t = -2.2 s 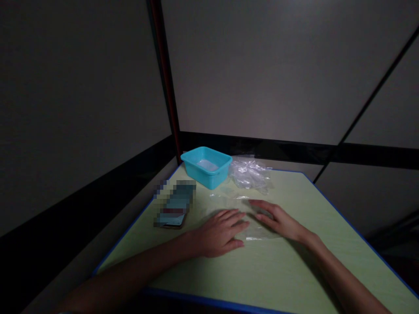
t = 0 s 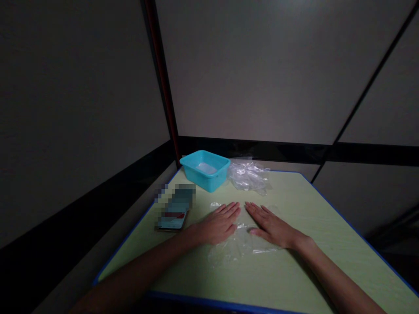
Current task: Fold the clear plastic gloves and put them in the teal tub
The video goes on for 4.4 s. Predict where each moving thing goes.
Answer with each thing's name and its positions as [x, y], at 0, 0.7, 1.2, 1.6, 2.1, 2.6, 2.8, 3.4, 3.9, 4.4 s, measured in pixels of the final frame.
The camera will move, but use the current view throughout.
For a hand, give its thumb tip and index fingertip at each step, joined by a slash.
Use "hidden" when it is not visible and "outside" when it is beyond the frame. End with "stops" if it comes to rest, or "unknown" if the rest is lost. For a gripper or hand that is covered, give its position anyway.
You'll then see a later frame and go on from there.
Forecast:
clear plastic glove: [241, 232] [248, 238] [248, 255] [248, 254] [248, 253] [247, 253] [245, 251] [245, 253] [245, 254] [244, 223]
left hand: [236, 227]/[242, 211] [230, 214]/[235, 201] [245, 241]/[250, 219] [262, 294]/[274, 252] [242, 231]/[256, 222] [224, 196]/[247, 214] [223, 195]/[247, 216] [227, 203]/[248, 228] [231, 206]/[250, 232] [233, 214]/[247, 222]
right hand: [252, 233]/[245, 207] [276, 262]/[258, 239] [267, 257]/[249, 233] [255, 212]/[244, 206] [260, 198]/[254, 202] [262, 225]/[269, 238] [275, 296]/[259, 273] outside/[258, 303] [264, 299]/[249, 294] [248, 204]/[252, 215]

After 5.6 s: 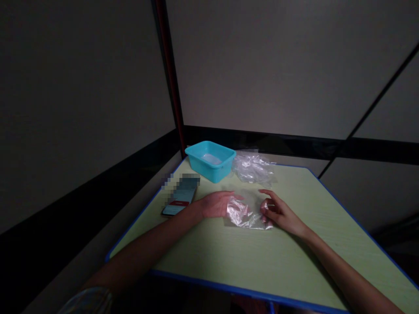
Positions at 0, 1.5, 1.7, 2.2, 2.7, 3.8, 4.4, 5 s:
clear plastic glove: [249, 211] [251, 211] [251, 211] [251, 211] [249, 206] [242, 226] [246, 219] [246, 220]
left hand: [235, 193]/[246, 200] [246, 237]/[254, 216] [245, 240]/[253, 216] [245, 240]/[254, 216] [242, 235]/[253, 213] [231, 184]/[230, 180] [233, 194]/[233, 193] [233, 200]/[234, 201]
right hand: [262, 209]/[259, 193] [272, 230]/[271, 234] [271, 231]/[270, 234] [271, 231]/[270, 233] [273, 221]/[268, 222] [270, 222]/[275, 224] [258, 225]/[254, 199] unknown

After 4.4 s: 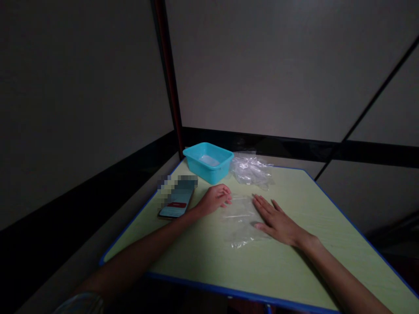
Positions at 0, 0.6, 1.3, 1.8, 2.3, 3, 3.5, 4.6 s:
clear plastic glove: [243, 221] [242, 222] [243, 223] [246, 218] [246, 217] [246, 217] [246, 216] [242, 202]

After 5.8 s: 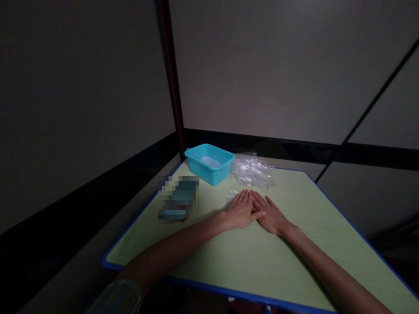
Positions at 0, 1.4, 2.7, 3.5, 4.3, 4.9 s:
clear plastic glove: [244, 200] [245, 210] [245, 208] [243, 200] [240, 201] [241, 203]
left hand: [266, 214]/[254, 194] [226, 200]/[232, 187] [234, 211]/[241, 210] [235, 203]/[235, 207] [235, 201]/[233, 186] [241, 211]/[245, 198]
right hand: [252, 210]/[248, 196] [260, 215]/[255, 212] [259, 218]/[256, 221] [252, 201]/[253, 195] [237, 219]/[237, 197] [238, 218]/[239, 197]

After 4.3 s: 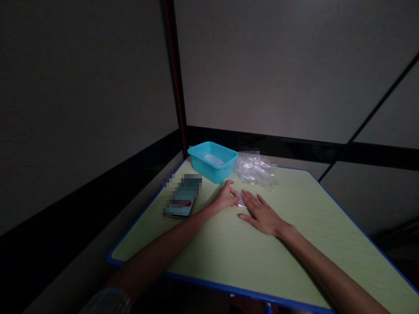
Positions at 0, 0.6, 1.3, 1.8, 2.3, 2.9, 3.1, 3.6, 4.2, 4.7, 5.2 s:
clear plastic glove: [244, 200] [245, 202] [247, 200] [251, 201] [251, 201] [250, 204] [256, 186] [227, 164] [230, 165] [231, 167] [220, 158]
teal plastic tub: [213, 162] [213, 162] [213, 162] [213, 162] [213, 162] [215, 160] [220, 159] [231, 160] [238, 163] [237, 163] [230, 165]
left hand: [238, 200]/[236, 184] [245, 210]/[249, 196] [244, 214]/[249, 201] [244, 201]/[240, 208] [223, 176]/[220, 177] [214, 168]/[208, 172] [215, 172]/[210, 174] [219, 181]/[219, 181] [222, 182]/[220, 182] [223, 182]/[221, 182] [219, 177]/[215, 179]
right hand: [241, 217]/[240, 196] [241, 216]/[242, 195] [255, 206]/[250, 206] [261, 195]/[260, 196] [254, 201]/[257, 189] [254, 202]/[256, 190] [260, 187]/[263, 174] [233, 162]/[231, 155] [235, 149]/[231, 149] [233, 171]/[224, 163] [243, 152]/[239, 149]

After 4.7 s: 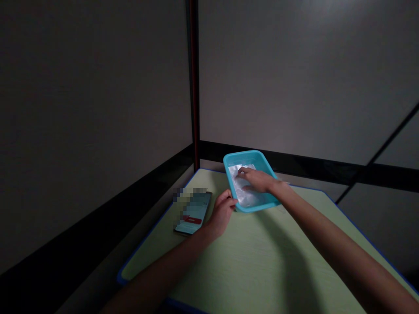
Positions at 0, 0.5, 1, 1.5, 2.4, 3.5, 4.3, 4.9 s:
clear plastic glove: [246, 185] [235, 176] stops
teal plastic tub: [252, 181] [243, 182] [229, 178] [234, 176] stops
clear plastic glove: hidden hidden [267, 187] [279, 191] [277, 214] [265, 242] [272, 239] [274, 243]
left hand: [237, 200]/[235, 200] [233, 195]/[229, 196] [227, 185]/[220, 189] [239, 191]/[238, 186] [248, 200]/[249, 199] [235, 191]/[238, 194] [245, 200]/[246, 201] [251, 237]/[255, 213]
right hand: [245, 188]/[236, 179] [256, 169]/[252, 165] [268, 204]/[267, 194] [291, 189]/[286, 191] [294, 198]/[298, 205] [287, 229]/[285, 218] [294, 241]/[278, 208] [297, 223]/[295, 197]

